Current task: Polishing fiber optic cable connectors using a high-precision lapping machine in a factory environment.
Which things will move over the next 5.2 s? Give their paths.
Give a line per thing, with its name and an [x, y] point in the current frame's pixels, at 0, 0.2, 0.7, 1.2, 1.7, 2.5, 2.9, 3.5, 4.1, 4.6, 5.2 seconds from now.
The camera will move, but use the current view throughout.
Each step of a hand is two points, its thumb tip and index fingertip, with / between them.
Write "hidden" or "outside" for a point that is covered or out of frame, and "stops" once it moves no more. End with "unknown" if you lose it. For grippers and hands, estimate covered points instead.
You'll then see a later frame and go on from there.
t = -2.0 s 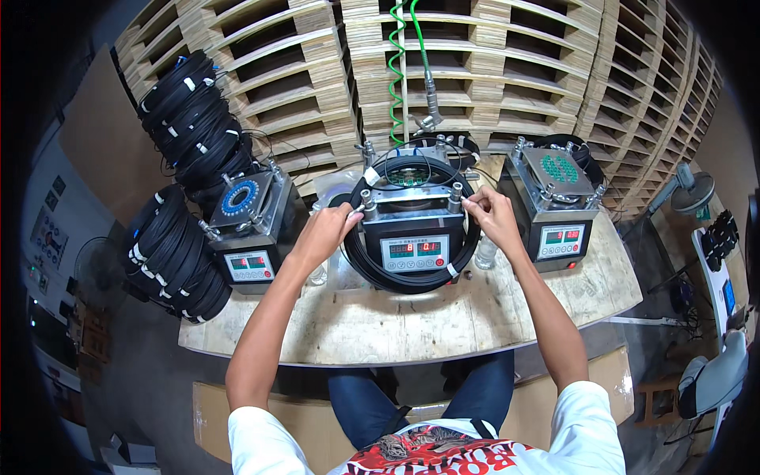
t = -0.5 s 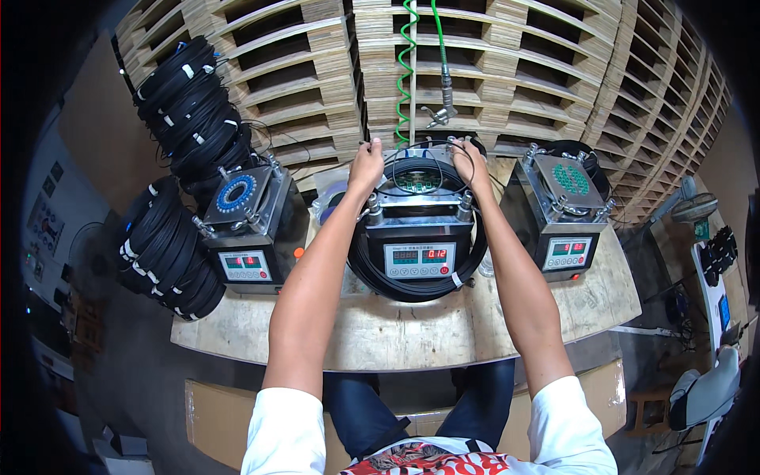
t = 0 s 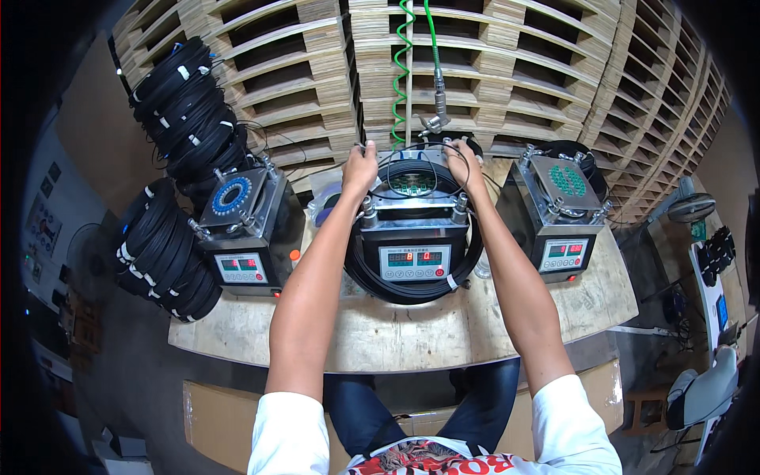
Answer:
left hand: [369, 141]/[355, 147] [367, 142]/[355, 147] [369, 143]/[357, 144] [374, 142]/[356, 146] [366, 145]/[358, 143] [369, 152]/[357, 147] [373, 154]/[353, 151] [373, 157]/[351, 151] [372, 154]/[356, 154] stops

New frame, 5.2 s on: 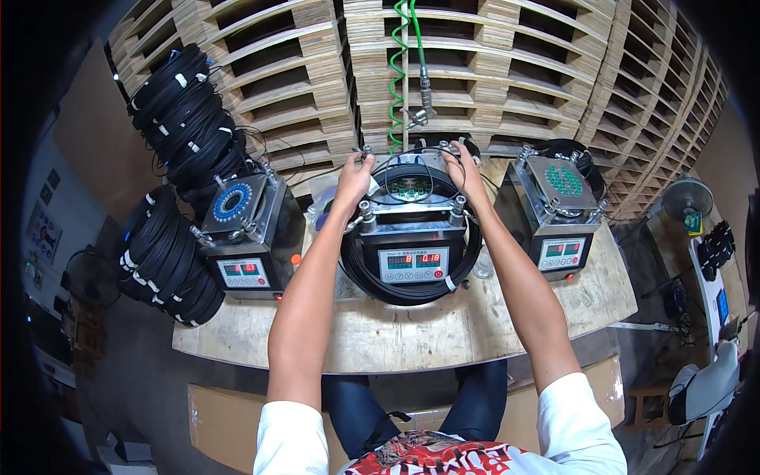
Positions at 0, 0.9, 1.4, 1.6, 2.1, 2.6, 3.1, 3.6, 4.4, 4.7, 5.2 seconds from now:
left hand: [371, 155]/[357, 155] [376, 156]/[358, 153] [375, 156]/[346, 148] [374, 153]/[349, 148] [350, 143]/[331, 143] [341, 144]/[339, 151] [349, 144]/[346, 146] [354, 144]/[356, 149] [357, 144]/[365, 151] [360, 144]/[368, 154] [364, 145]/[373, 155]
right hand: [441, 153]/[451, 141] [444, 153]/[456, 142] [447, 154]/[457, 138] [452, 144]/[458, 139] [464, 139]/[456, 137] [465, 138]/[457, 137] [464, 138]/[457, 139] [462, 139]/[450, 140] [456, 141]/[449, 141] stops

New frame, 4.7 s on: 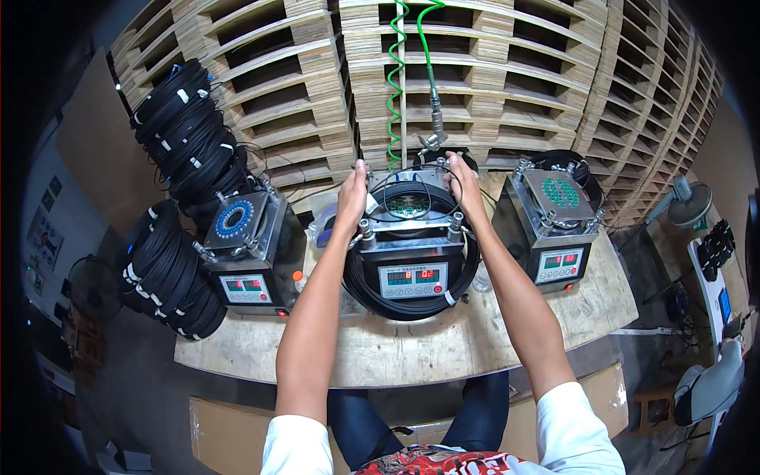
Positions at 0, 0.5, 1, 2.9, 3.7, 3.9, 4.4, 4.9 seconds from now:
left hand: [359, 162]/[368, 171] [363, 163]/[373, 172] [359, 163]/[366, 172] [361, 161]/[366, 169] [354, 161]/[350, 165] [365, 161]/[353, 160] stops

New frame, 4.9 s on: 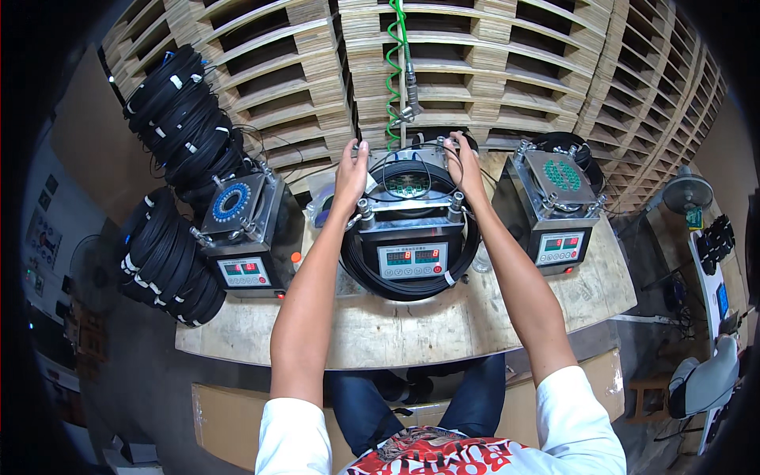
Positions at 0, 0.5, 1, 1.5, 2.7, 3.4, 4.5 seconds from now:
left hand: [366, 143]/[353, 140] [364, 144]/[354, 143] [358, 143]/[350, 143] [359, 141]/[350, 142] [355, 141]/[337, 139] [368, 137]/[368, 136] [356, 147]/[352, 147]
right hand: [447, 142]/[455, 132] [446, 152]/[449, 137] [447, 152]/[447, 136] [449, 150]/[450, 133] [442, 143]/[450, 130] [468, 143]/[468, 146] [442, 137]/[442, 131]

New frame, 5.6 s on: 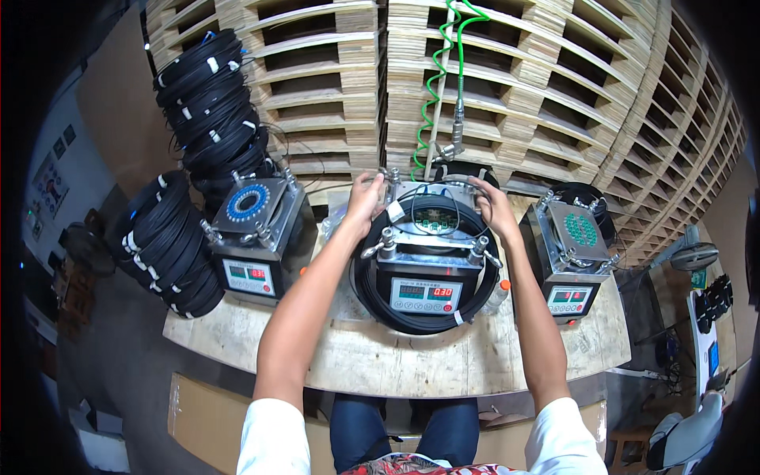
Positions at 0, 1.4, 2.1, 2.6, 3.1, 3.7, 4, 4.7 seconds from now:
left hand: [383, 173]/[373, 173] [387, 158]/[392, 163] [369, 175]/[380, 180] [372, 241]/[365, 238] [411, 247]/[401, 245] [409, 249]/[377, 206] [406, 251]/[372, 210] [416, 253]/[378, 212]
right hand: [479, 201]/[474, 179] [496, 221]/[488, 215] [496, 219]/[488, 215] [495, 218]/[488, 213] [495, 224]/[491, 219] [486, 259]/[508, 241] [456, 263]/[460, 262] [441, 166]/[444, 162]

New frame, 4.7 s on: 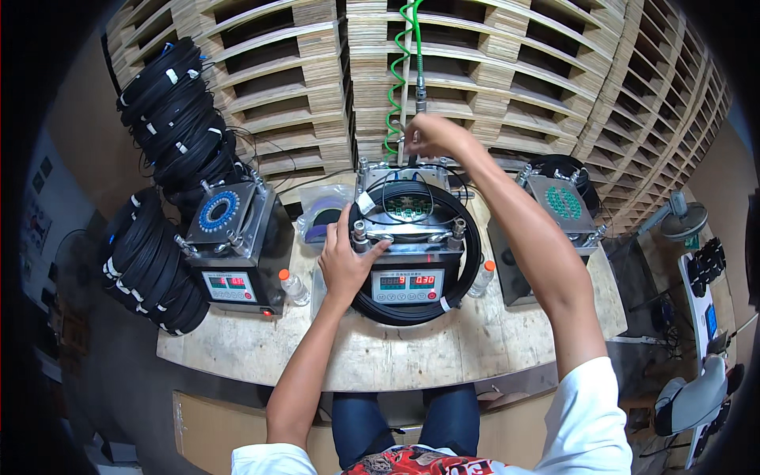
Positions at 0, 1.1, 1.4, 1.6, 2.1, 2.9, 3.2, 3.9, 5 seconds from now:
left hand: [392, 242]/[348, 205] [390, 245]/[347, 206] [391, 245]/[347, 207] [388, 246]/[345, 207] [386, 244]/[344, 207] [387, 178]/[398, 173] [393, 179]/[394, 171] [367, 200]/[357, 199] [341, 261]/[338, 250]
right hand: [410, 149]/[412, 145] [414, 183]/[420, 179] [414, 180]/[417, 180] [413, 182]/[416, 178] [415, 168]/[414, 172] [440, 182]/[449, 185] [439, 180]/[449, 183] [460, 206]/[470, 203] [490, 273]/[478, 260]

